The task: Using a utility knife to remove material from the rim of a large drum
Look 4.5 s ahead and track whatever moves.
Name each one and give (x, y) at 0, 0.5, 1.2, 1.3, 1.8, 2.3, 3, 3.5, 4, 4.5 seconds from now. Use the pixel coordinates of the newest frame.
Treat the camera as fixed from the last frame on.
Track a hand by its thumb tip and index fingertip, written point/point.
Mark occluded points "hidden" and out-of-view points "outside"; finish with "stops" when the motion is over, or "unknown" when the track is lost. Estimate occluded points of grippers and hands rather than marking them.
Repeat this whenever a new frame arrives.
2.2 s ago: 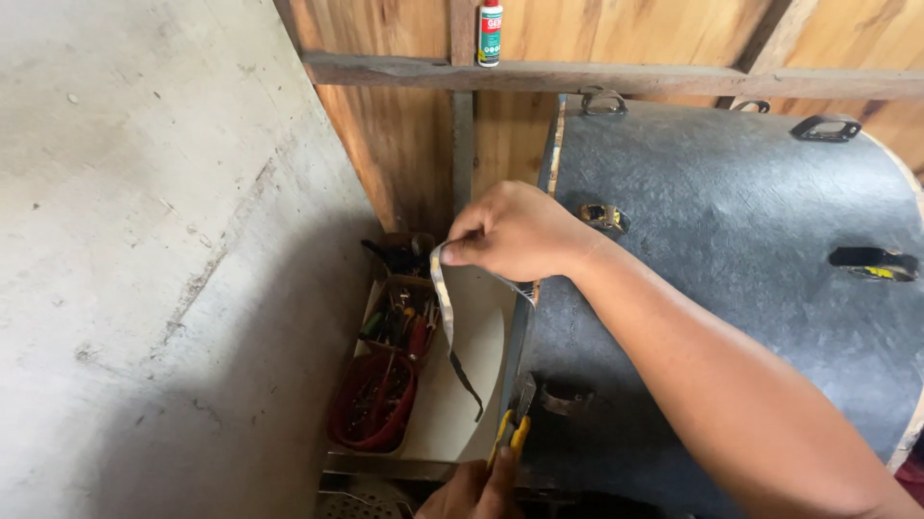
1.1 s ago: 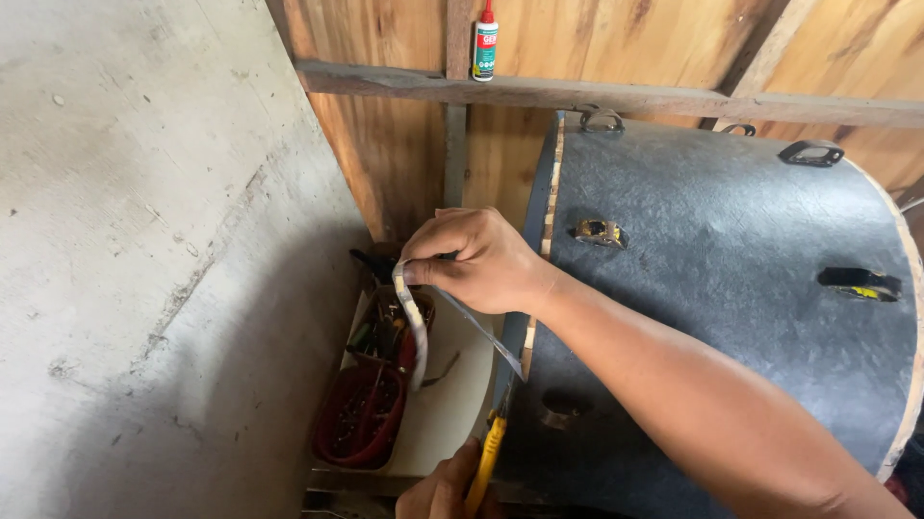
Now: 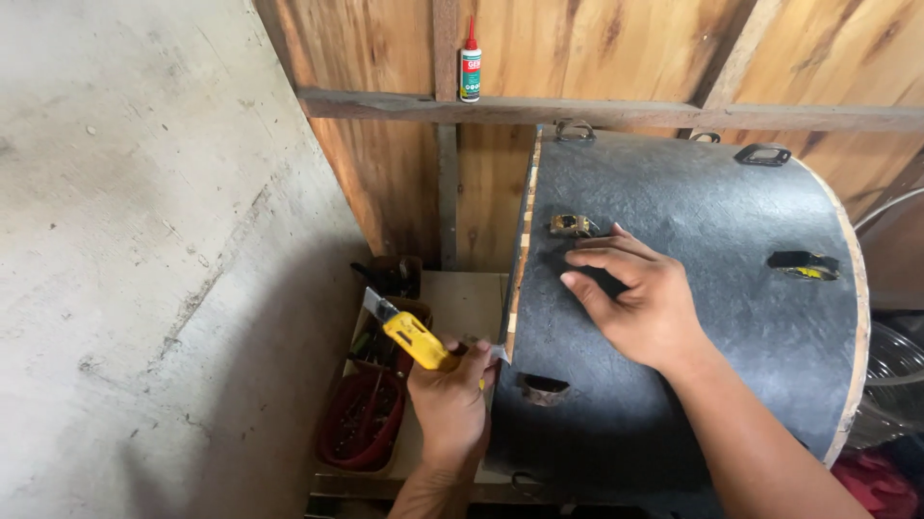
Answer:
yellow utility knife: (414, 339) (391, 381) (408, 380) (411, 385) (403, 367) (436, 242) (438, 191) (496, 285) (527, 244) (534, 229)
large dark gray drum shell: (681, 317) (681, 317) (681, 317) (681, 317) (645, 328) (666, 308) (675, 266) stops
long thin gray strip of drum edging: (497, 355) (478, 382) (485, 385) (485, 383) (481, 360) (511, 245) (494, 213) (481, 221) (490, 226) (489, 229)
left hand: (482, 342)/(458, 350) (462, 385)/(437, 388) (468, 394)/(451, 393) (468, 397)/(449, 394) (464, 369)/(447, 370) (498, 256)/(479, 255) (490, 217)/(477, 211) (490, 329)/(476, 285) (524, 295)/(520, 239) (532, 289)/(534, 234)
right hand: (566, 276)/(568, 264) (572, 267)/(571, 261) (615, 363)/(622, 359) (689, 402)/(694, 385) (762, 484)/(803, 451) (810, 377)/(861, 342) (504, 222)/(510, 215) (488, 203)/(507, 201) (487, 200)/(499, 200) (486, 201)/(499, 200)

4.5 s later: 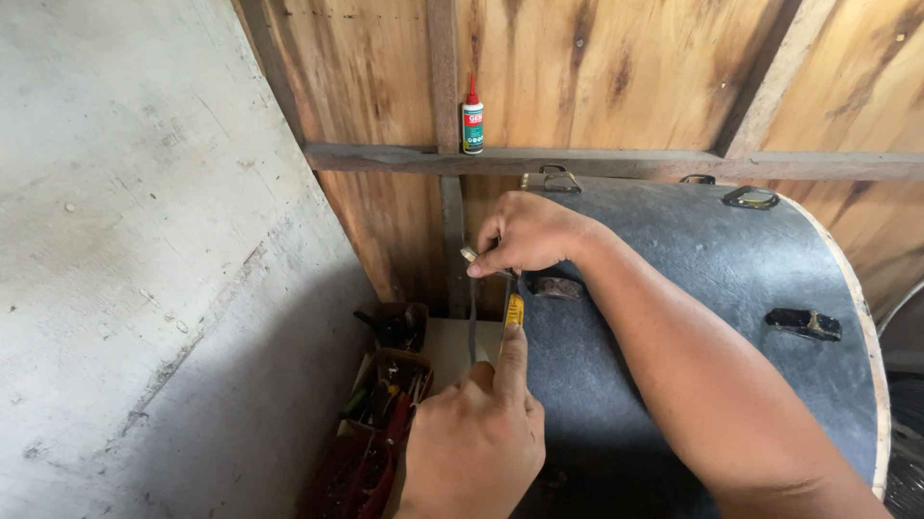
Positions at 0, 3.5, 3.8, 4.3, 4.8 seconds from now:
yellow utility knife: (514, 317) (489, 402) (509, 327) (514, 328) (513, 363)
long thin gray strip of drum edging: (472, 306) (466, 329) (466, 315) (471, 313) (468, 326)
left hand: (511, 386)/(512, 324) (490, 460)/(477, 414) (504, 390)/(501, 333) (510, 402)/(514, 341) (506, 434)/(511, 376)
right hand: (473, 272)/(488, 270) (471, 267)/(502, 268) (471, 264)/(497, 266) (469, 264)/(501, 265) (466, 263)/(505, 263)

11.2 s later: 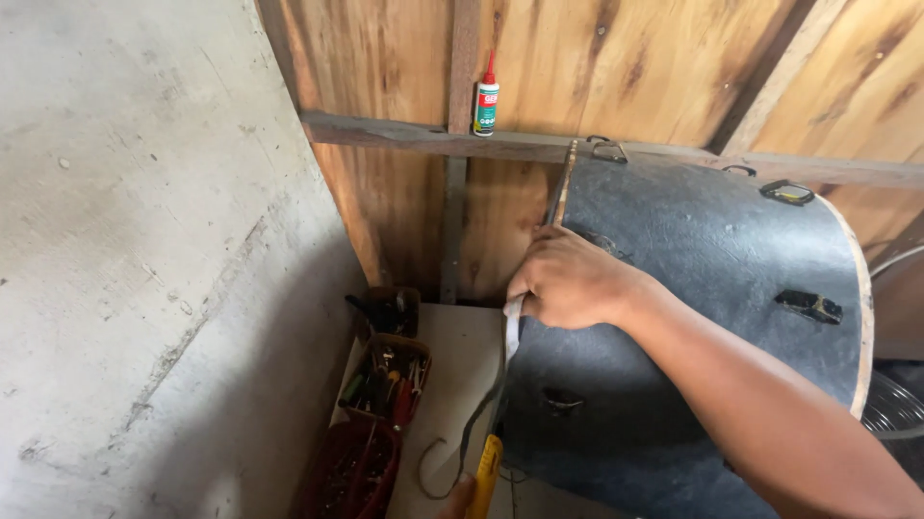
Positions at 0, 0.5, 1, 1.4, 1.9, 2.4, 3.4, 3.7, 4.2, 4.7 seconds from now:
yellow utility knife: hidden hidden (504, 457) (503, 431) (506, 427) (504, 447) (499, 466) (498, 463) (488, 454) (427, 476)
large dark gray drum shell: (681, 332) (677, 349) stops
long thin gray strip of drum edging: (504, 368) (496, 394) (456, 407) (462, 398) (462, 400) (461, 406) (491, 408) (468, 414) (453, 414) (455, 391)
right hand: (510, 313)/(513, 311) (495, 358)/(516, 356) (473, 345)/(485, 351) (472, 336)/(478, 352) (475, 336)/(497, 346) (479, 333)/(498, 343) (498, 357)/(494, 364) (471, 372)/(500, 369) (456, 363)/(467, 364) (488, 356)/(457, 296)

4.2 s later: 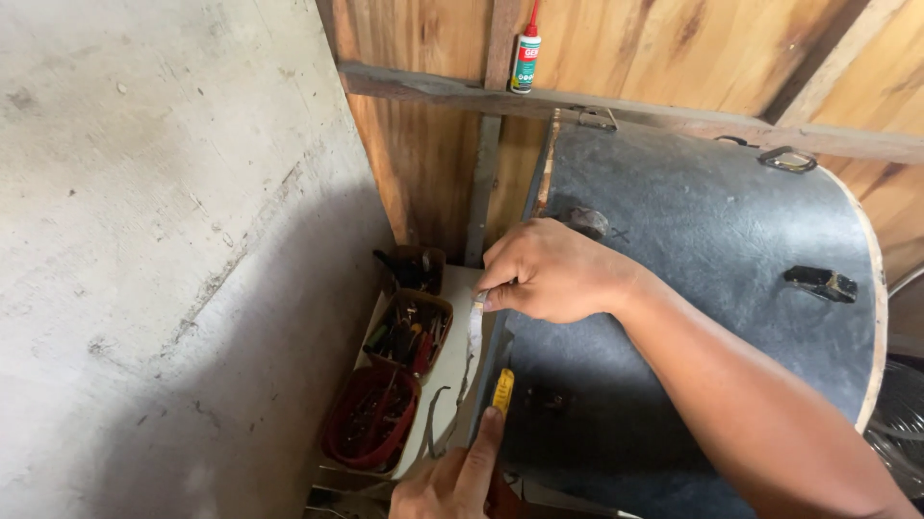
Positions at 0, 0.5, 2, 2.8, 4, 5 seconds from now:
yellow utility knife: (502, 394) (443, 411) (455, 416) (345, 356) (485, 360) (547, 288)
large dark gray drum shell: (690, 314) (690, 314) (725, 316) (714, 316) (716, 327) (714, 317)
long thin gray strip of drum edging: (472, 353) (476, 328) (531, 393) (471, 323) (515, 273) (516, 244)
left hand: (491, 462)/(494, 410) (448, 437)/(431, 399) (481, 440)/(475, 412) (379, 352)/(340, 354) (531, 392)/(504, 401) (546, 338)/(529, 285)
right hand: (478, 306)/(489, 309) (509, 298)/(484, 239) (571, 273)/(583, 252) (554, 339)/(563, 332) (525, 234)/(552, 245) (519, 213)/(536, 222)

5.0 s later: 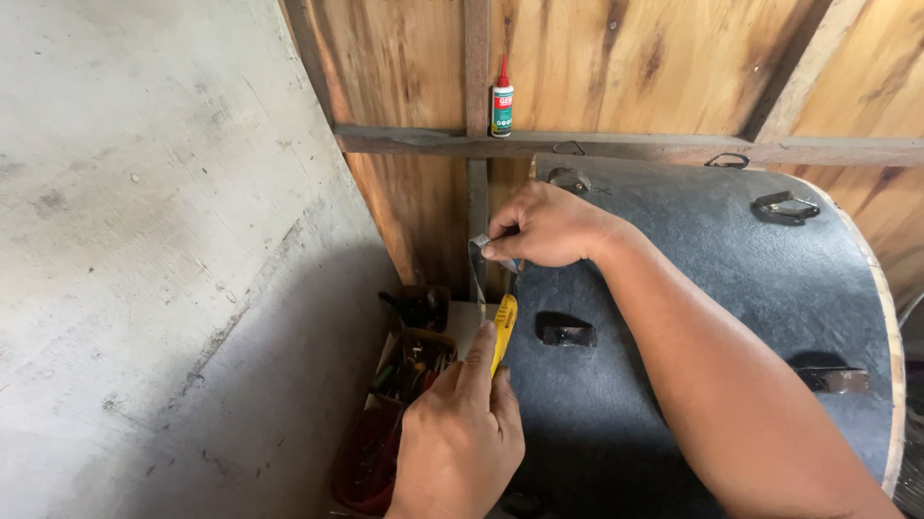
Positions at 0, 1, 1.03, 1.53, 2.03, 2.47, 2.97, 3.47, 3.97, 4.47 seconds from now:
yellow utility knife: (504, 326) (511, 362) (510, 363) (505, 388) (508, 417) (508, 441) (499, 455) (492, 467) (497, 336) (501, 335)
long thin gray strip of drum edging: (476, 285) (474, 340) (473, 341) (473, 346) (475, 346) (474, 335) (472, 327) (469, 326) (471, 321) (472, 319)
left hand: (507, 374)/(486, 324) (499, 413)/(500, 368) (497, 416)/(500, 370) (489, 440)/(495, 399) (509, 457)/(498, 429) (511, 469)/(499, 456) unknown
right hand: (486, 254)/(503, 261) (484, 275)/(509, 282) (484, 275)/(510, 282) (479, 276)/(507, 284) (483, 274)/(503, 286) (487, 267)/(513, 281) (488, 258)/(514, 269) (486, 258)/(505, 268) (480, 263)/(498, 272) (483, 262)/(494, 267)

